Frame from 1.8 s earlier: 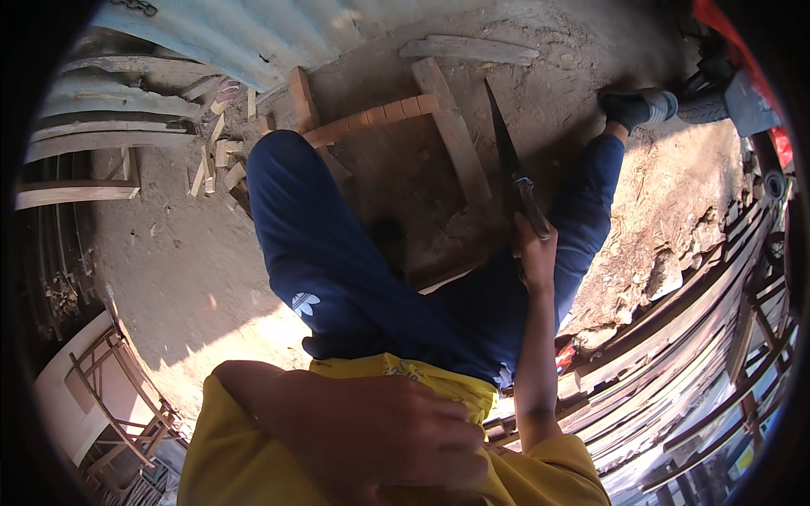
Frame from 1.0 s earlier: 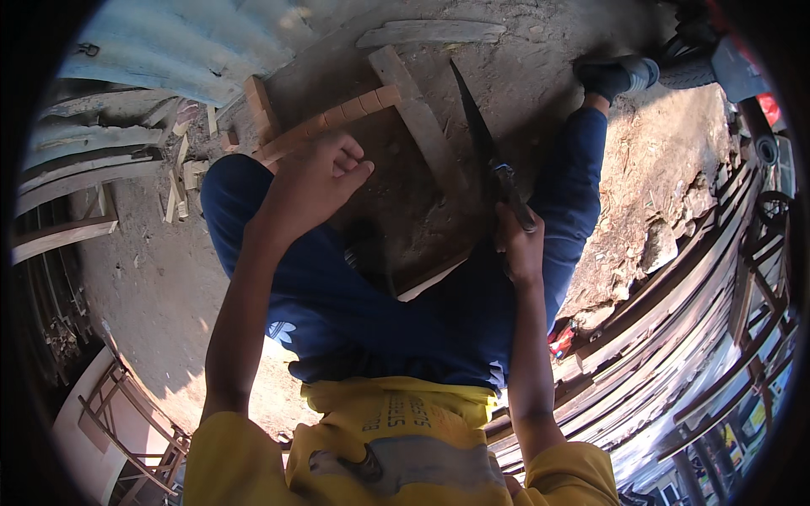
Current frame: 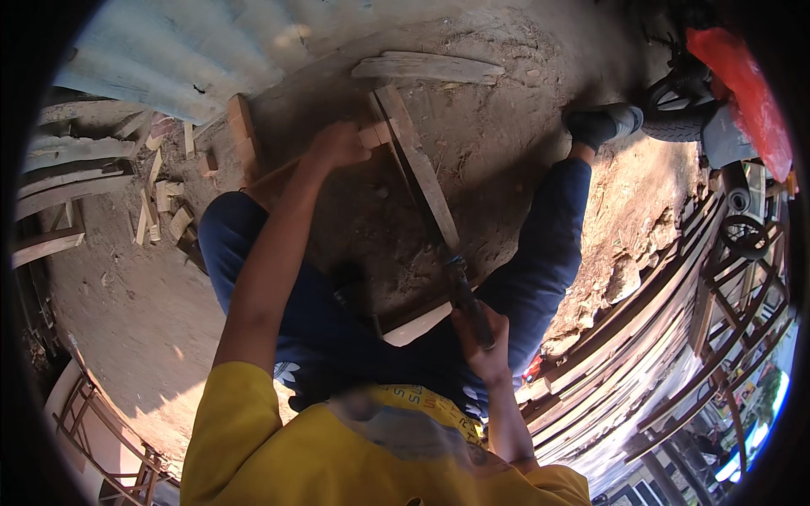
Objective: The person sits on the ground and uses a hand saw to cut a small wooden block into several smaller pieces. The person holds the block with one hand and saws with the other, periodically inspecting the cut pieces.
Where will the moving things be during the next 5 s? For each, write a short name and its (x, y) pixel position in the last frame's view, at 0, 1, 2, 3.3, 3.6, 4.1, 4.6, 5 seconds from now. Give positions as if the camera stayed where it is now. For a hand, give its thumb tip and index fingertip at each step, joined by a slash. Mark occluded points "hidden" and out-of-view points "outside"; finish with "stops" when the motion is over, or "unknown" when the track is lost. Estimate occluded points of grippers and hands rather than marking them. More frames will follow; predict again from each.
hand saw with dark blade: (438, 238) (422, 229) (428, 256) (426, 243) (423, 231) (425, 248) (424, 240) (428, 257)
right hand: (456, 312)/(460, 317) (440, 299)/(443, 305) (455, 333)/(456, 325) (447, 313)/(449, 316) (447, 306)/(452, 313) (434, 316)/(443, 327) (435, 311)/(444, 321) (450, 337)/(456, 345)

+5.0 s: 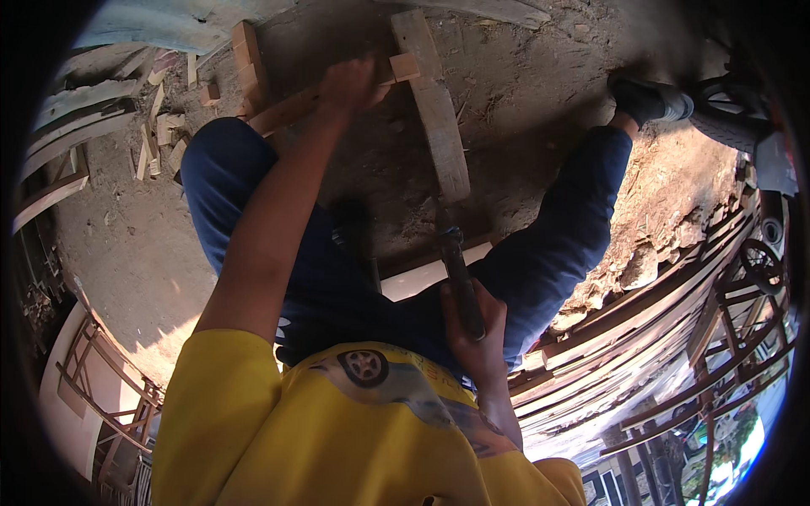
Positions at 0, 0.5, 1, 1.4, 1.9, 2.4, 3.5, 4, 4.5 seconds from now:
hand saw with dark blade: (439, 206) (457, 243) (442, 205) (452, 215) (449, 240) (431, 196) (447, 244) (439, 206) (431, 214)
notched wooden block: (330, 92) (334, 90) (328, 91) (345, 90) (348, 87) (346, 91) (341, 88) (335, 88) (331, 89)
left hand: (386, 85)/(370, 63) (385, 87)/(371, 65) (384, 88)/(366, 64) (394, 83)/(382, 53) (397, 85)/(383, 68) (393, 85)/(380, 63) (389, 85)/(378, 58) (390, 84)/(371, 63) (385, 90)/(367, 67)
right hand: (451, 303)/(455, 312) (458, 320)/(459, 326) (454, 305)/(455, 305) (461, 311)/(460, 309) (457, 332)/(463, 337) (451, 300)/(450, 295) (450, 331)/(452, 336) (446, 309)/(445, 304) (433, 305)/(434, 310)

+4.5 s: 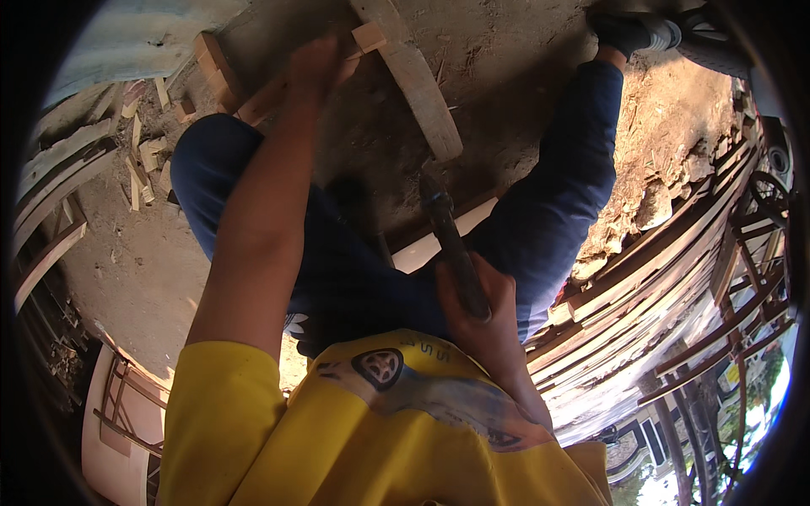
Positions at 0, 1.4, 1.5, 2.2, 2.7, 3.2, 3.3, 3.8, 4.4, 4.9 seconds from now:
hand saw with dark blade: (423, 175) (434, 210) (424, 196) (424, 148) (411, 146) (428, 200) (411, 147) (421, 192) (416, 141) (415, 153)
notched wooden block: (301, 75) (281, 71) (283, 72) (281, 65) (286, 65) (284, 65) (288, 63) (283, 67) (288, 64) (292, 74)
left hand: (356, 64)/(333, 45) (333, 60)/(321, 43) (333, 61)/(320, 43) (342, 57)/(323, 41) (340, 60)/(326, 41) (333, 59)/(317, 42) (342, 60)/(324, 42) (340, 50)/(321, 34) (348, 57)/(326, 38) (346, 69)/(324, 33)
right hand: (442, 270)/(444, 274) (446, 292)/(451, 279) (443, 292)/(449, 280) (441, 257)/(446, 245) (430, 241)/(429, 224) (452, 300)/(453, 276) (433, 248)/(431, 222) (442, 291)/(442, 269) (433, 234)/(437, 234) (436, 223)/(441, 227)

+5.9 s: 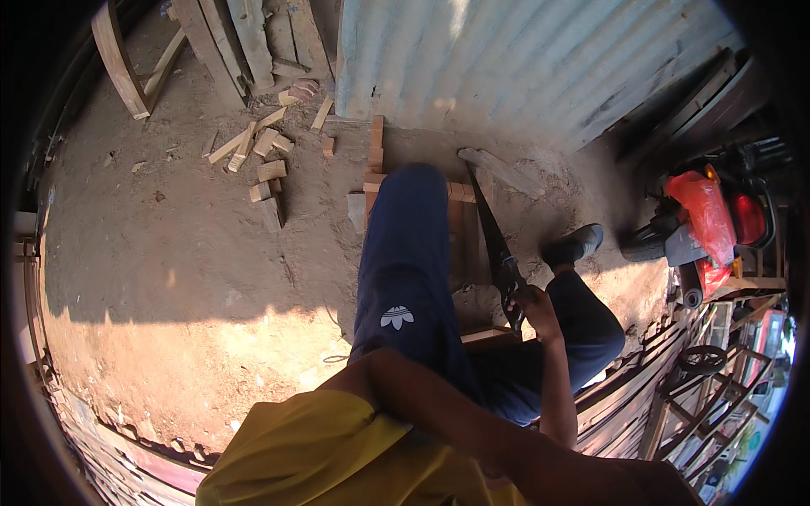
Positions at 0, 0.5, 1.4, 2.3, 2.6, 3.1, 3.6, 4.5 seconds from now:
hand saw with dark blade: (495, 243) (537, 209) (545, 176) (535, 178) (532, 178) (535, 168) (541, 179) (564, 177)
notched wooden block: (453, 191) (453, 191) (453, 191) (453, 191) (453, 191) (428, 191) (419, 198) (429, 183)
left hand: outside (671, 459)/(653, 477) (508, 255)/(500, 250) (422, 273)/(430, 265) (357, 197)/(363, 199) (410, 192)/(402, 171) (429, 206)/(419, 188) (444, 194)/(429, 177)
right hand: (515, 295)/(513, 299) (562, 211)/(559, 212) (566, 153)/(563, 161) (560, 149)/(565, 162) (560, 150)/(558, 159) (555, 137)/(557, 149) (566, 160)/(560, 168) (589, 174)/(589, 188)

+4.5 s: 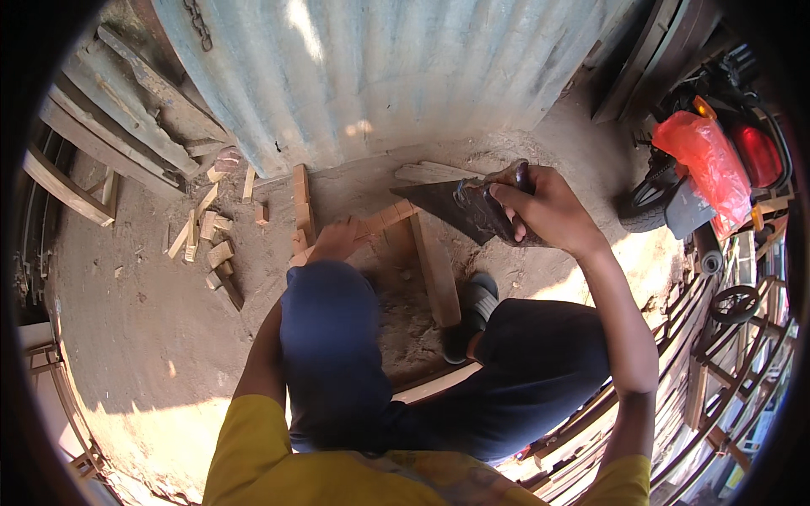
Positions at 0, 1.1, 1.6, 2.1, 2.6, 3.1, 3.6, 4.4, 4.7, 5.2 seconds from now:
hand saw with dark blade: (466, 206) (649, 141) (634, 158) (675, 144) (651, 179) (659, 182) (652, 191) (652, 199) (637, 188) (633, 185)
notched wooden block: (353, 233) outside (354, 31) (361, 84) (420, 122) (467, 168) (552, 254) (446, 96) (369, 71) (351, 74)
left hand: (373, 238)/(355, 223) outside (398, 38)/(364, 34) (382, 88)/(356, 61) (429, 135)/(417, 88) (462, 181)/(471, 120) (512, 269)/(559, 210) (457, 110)/(450, 55) (374, 82)/(360, 29) (361, 84)/(342, 30)
right hand: (501, 191)/(510, 208) (679, 290)/(695, 289) (663, 308)/(684, 312) (711, 305)/(706, 289) (680, 229)/(669, 210) (684, 229)/(680, 236) (672, 228)/(662, 227) (671, 232)/(668, 251) (667, 227)/(662, 235) (664, 223)/(663, 243)

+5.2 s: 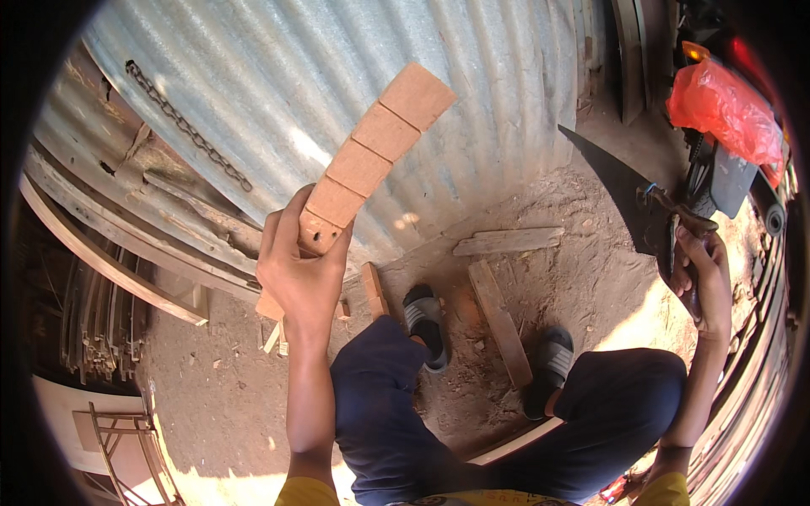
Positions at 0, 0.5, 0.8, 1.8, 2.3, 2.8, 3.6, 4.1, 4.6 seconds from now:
hand saw with dark blade: (637, 200) (637, 201) (639, 200) (634, 201) (634, 201) (634, 202) (646, 200) (612, 303) (510, 377)
notched wooden block: (321, 228) (318, 229) (326, 224) (337, 225) (339, 224) (336, 224) (349, 235) (392, 277) (427, 335)
left hand: (343, 221)/(308, 187) (351, 219)/(300, 205) (357, 221)/(312, 205) (361, 223)/(327, 204) (361, 227)/(336, 200) (334, 222)/(343, 222) (371, 237)/(350, 206) (409, 286)/(392, 280) (446, 336)/(430, 330)
right hand: (684, 226)/(689, 250) (684, 230)/(689, 249) (684, 230)/(689, 249) (683, 229)/(687, 248) (682, 230)/(686, 248) (682, 231)/(679, 235) (701, 239)/(688, 234) (651, 383)/(645, 380) (536, 440)/(534, 438)

